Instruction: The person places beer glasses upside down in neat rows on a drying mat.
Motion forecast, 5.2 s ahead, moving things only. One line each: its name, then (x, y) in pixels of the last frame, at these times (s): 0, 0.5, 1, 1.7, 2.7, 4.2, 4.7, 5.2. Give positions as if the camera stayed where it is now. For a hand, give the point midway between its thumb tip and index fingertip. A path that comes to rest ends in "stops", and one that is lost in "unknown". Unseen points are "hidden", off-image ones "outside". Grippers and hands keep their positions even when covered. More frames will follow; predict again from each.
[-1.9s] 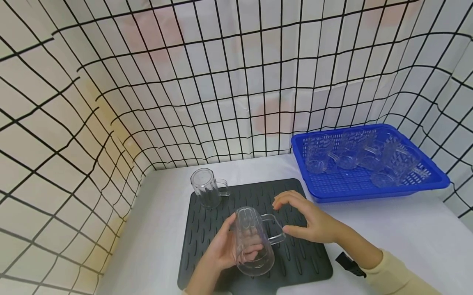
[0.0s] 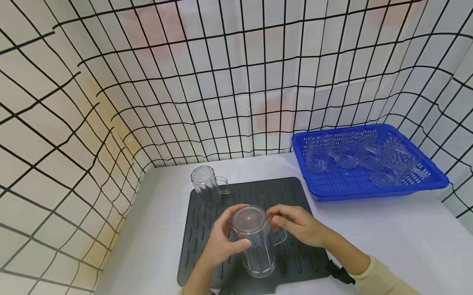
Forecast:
clear beer mug: (254, 240) (253, 237) (253, 223) (249, 205) (244, 185) stops
left hand: (251, 220) (250, 217) (247, 209) (247, 195) (243, 178) (236, 171) (231, 181) (228, 200)
right hand: (273, 218) (272, 217) (272, 209) (269, 197) (261, 181) (258, 174) (266, 173) (280, 175)

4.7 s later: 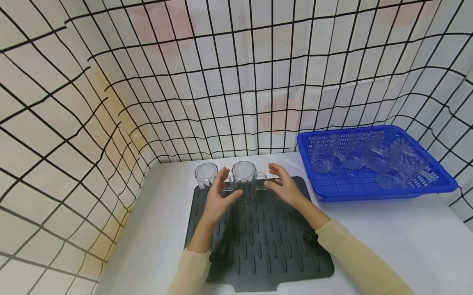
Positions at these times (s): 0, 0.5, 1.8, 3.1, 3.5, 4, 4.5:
left hand: (236, 179) (232, 197) (222, 232) unknown
right hand: (271, 172) (285, 174) (340, 164) (434, 162) (432, 166) (427, 168) (425, 169)

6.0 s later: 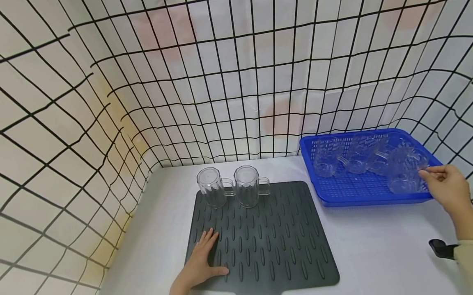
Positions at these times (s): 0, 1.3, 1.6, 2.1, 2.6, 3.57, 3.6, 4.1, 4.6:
clear beer mug: (406, 170) (401, 163) (394, 162) (380, 160) (360, 162) (322, 169) (320, 169) (306, 178) (291, 190)
right hand: (430, 173) (427, 161) (421, 160) (409, 159) (389, 159) (350, 164) (349, 164) (332, 172) (316, 182)

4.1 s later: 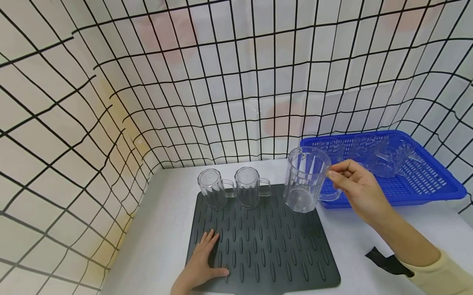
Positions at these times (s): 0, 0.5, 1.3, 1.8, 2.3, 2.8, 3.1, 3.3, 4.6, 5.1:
clear beer mug: (306, 179) (291, 191) (284, 200) (283, 204) (282, 206) (276, 211) (273, 218) (272, 227) (278, 250) (278, 247)
right hand: (333, 173) (316, 183) (307, 192) (307, 195) (304, 198) (299, 204) (296, 215) (296, 222) (296, 230) (299, 215)

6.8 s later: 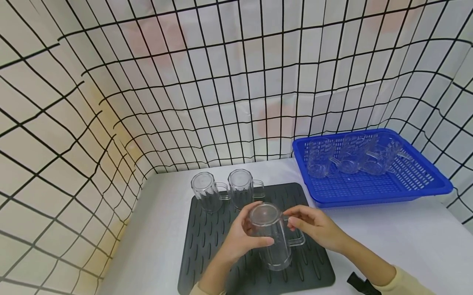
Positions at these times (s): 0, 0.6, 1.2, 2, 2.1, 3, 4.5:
clear beer mug: (272, 236) (275, 229) (279, 198) (280, 186) stops
left hand: (270, 217) (275, 212) (278, 187) (280, 177) (280, 176) (279, 173) (276, 176)
right hand: (290, 217) (293, 215) (296, 192) (297, 180) (297, 179) (296, 179) (299, 176)

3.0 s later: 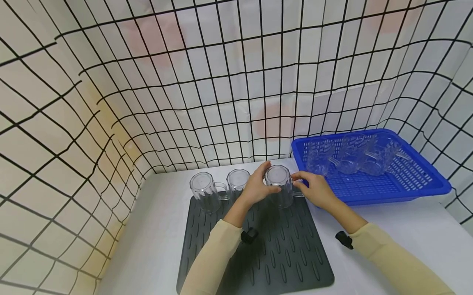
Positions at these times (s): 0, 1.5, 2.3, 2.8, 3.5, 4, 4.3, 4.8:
left hand: (278, 173) (275, 176) (241, 224) (219, 242) (216, 258) stops
right hand: (295, 180) (298, 176) (313, 171) (326, 162) (330, 158) (330, 159) (331, 164) (331, 164)

